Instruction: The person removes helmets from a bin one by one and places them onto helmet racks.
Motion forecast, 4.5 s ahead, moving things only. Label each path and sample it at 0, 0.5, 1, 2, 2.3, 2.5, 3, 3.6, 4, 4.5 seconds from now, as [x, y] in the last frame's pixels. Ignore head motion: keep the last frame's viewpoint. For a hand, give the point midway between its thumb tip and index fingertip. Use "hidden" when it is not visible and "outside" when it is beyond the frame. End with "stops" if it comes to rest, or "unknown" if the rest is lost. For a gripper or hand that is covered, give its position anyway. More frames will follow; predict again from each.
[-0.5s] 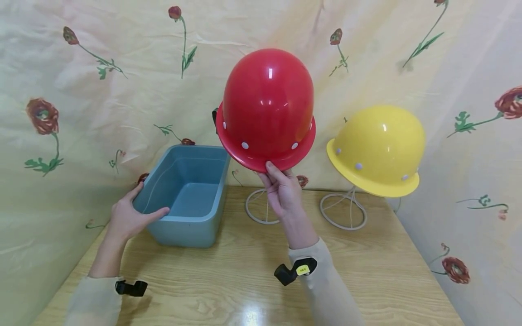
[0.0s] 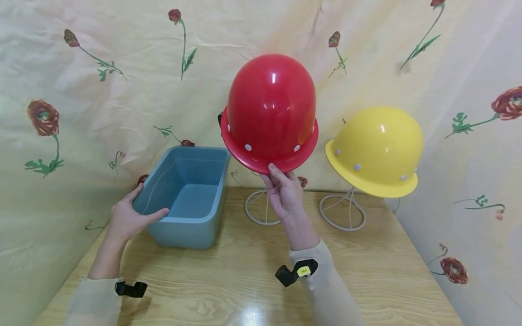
red hard hat: [271, 114] [273, 118] [275, 122] [274, 130] [274, 133] [273, 135] [272, 139] [271, 143] stops
right hand: [281, 159] [283, 162] [283, 163] [284, 166] [283, 167] [282, 170] [281, 172] [281, 175] [281, 176] [278, 180]

